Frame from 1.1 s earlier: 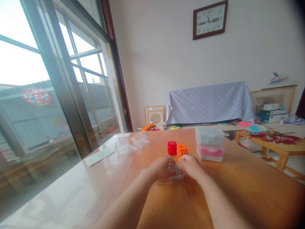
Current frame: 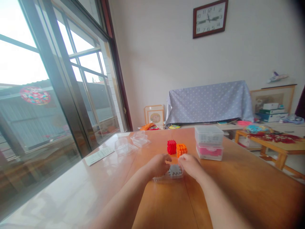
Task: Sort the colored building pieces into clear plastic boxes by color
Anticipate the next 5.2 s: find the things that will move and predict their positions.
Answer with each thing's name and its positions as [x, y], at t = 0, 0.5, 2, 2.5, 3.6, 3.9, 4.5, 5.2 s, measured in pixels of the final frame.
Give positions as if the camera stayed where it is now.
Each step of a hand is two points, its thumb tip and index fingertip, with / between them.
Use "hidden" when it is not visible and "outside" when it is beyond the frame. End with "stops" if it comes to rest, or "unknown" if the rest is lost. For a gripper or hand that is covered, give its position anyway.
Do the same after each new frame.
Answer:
gray building piece: [145, 170] [146, 170] [159, 171] [158, 170] [158, 170] [158, 170] [158, 170] hidden
gray building piece: hidden hidden hidden [145, 172] [174, 167] stops
gray building piece: hidden hidden hidden hidden hidden hidden [146, 173] [157, 165]
left hand: [167, 167]/[171, 163] [145, 176]/[149, 165] [154, 169]/[160, 169] [145, 180]/[147, 167] [170, 169]/[174, 164] [168, 168]/[173, 165] [145, 179]/[148, 166] [156, 173]/[157, 162]

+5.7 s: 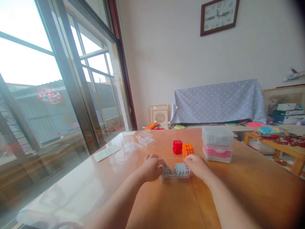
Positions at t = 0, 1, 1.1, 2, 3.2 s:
gray building piece: hidden [153, 160] [159, 158] [181, 167] [180, 169]
gray building piece: [152, 176] [152, 176] [152, 176] hidden [158, 160]
left hand: [162, 169]/[167, 168] [151, 166]/[152, 159] [158, 164]/[158, 159] [173, 164]/[178, 161] [156, 166]/[157, 160]

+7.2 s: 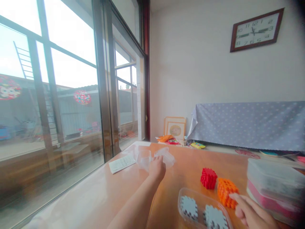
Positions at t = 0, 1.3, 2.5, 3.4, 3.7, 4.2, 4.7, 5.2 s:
clear plastic lid: [164, 156] [195, 195] [203, 209] [202, 206] [202, 206] [202, 207] [202, 207] [200, 206]
left hand: [162, 164]/[164, 159] [178, 175]/[177, 172] [183, 190]/[181, 186] [187, 189]/[181, 193] [188, 189]/[181, 193] [186, 190]/[181, 193] [184, 198]/[182, 196] [186, 203]/[186, 194]

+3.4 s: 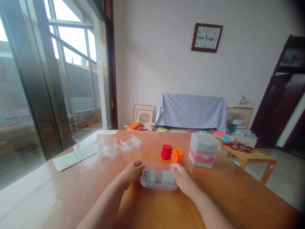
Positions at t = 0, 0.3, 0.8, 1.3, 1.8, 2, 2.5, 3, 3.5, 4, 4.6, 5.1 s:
clear plastic box: [159, 180] [159, 179] [159, 180] [159, 180] [157, 179] [168, 182] [204, 184] [212, 175] stops
clear plastic lid: [159, 174] [159, 174] [159, 175] [160, 174] [158, 173] [168, 177] [204, 179] [212, 172] stops
clear plastic box: [131, 143] [131, 143] [131, 143] [131, 143] [131, 143] [131, 143] [131, 143] [131, 143] [131, 143] [131, 143] [129, 144] [134, 151]
left hand: [148, 165]/[143, 170] [149, 165]/[143, 170] [147, 166]/[143, 170] [145, 173]/[143, 172] [146, 176]/[147, 169] [154, 178]/[153, 172] [153, 168]/[150, 167] [149, 163]/[146, 164] [147, 163]/[144, 163] [135, 166]/[136, 163] [120, 156]/[119, 155] [115, 154]/[115, 153]
right hand: [172, 170]/[170, 171] [172, 169]/[171, 171] [172, 169]/[170, 170] [171, 169]/[171, 169] [160, 182]/[160, 176] [160, 200]/[158, 194] [203, 196]/[198, 193] [211, 184]/[206, 182] [211, 184]/[205, 175] [160, 183]/[155, 174] [130, 157]/[128, 145] [134, 162]/[133, 161]

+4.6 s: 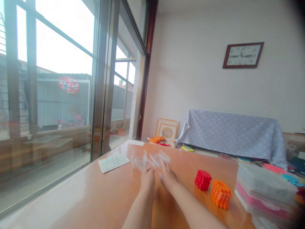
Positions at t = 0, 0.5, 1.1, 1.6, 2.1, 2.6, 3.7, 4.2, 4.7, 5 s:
clear plastic box: [160, 159] [165, 168] [187, 215] [191, 216] [195, 221] [198, 221] stops
left hand: [154, 171]/[153, 169] [151, 167]/[150, 166] [168, 172]/[167, 176] [180, 178]/[180, 189] [186, 178]/[185, 190] [185, 179]/[183, 190] [195, 184]/[186, 171] [204, 190]/[194, 162] [205, 189]/[196, 164] [201, 189]/[194, 166]
right hand: [163, 174]/[161, 160] [169, 182]/[167, 179] [207, 220]/outside [222, 210]/[222, 219] [220, 215]/[218, 210] [225, 210]/[225, 221] [235, 204]/[226, 211] [236, 202]/[227, 210] [230, 201]/[227, 214] [229, 203]/[224, 212]

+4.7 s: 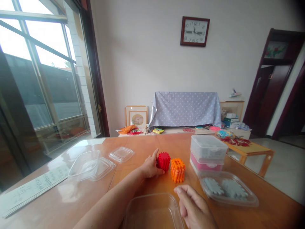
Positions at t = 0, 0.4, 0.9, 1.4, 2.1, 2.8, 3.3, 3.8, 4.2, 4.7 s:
clear plastic box: [152, 214] [152, 214] [152, 214] [152, 214] [154, 219] [151, 219] [149, 218] [149, 215] [151, 222] [151, 220]
stack of red building pieces: [163, 161] [160, 163] [142, 179] [113, 205] [110, 226] [107, 226] [106, 228] [108, 223] [107, 227] [107, 227]
right hand: [179, 188]/[178, 200] [179, 189]/[177, 197] [183, 191]/[181, 199] [181, 195]/[179, 197] [180, 199]/[177, 200] [173, 199]/[172, 201] [172, 198]/[171, 206] [171, 205]/[171, 211] [174, 210]/[173, 214] unknown

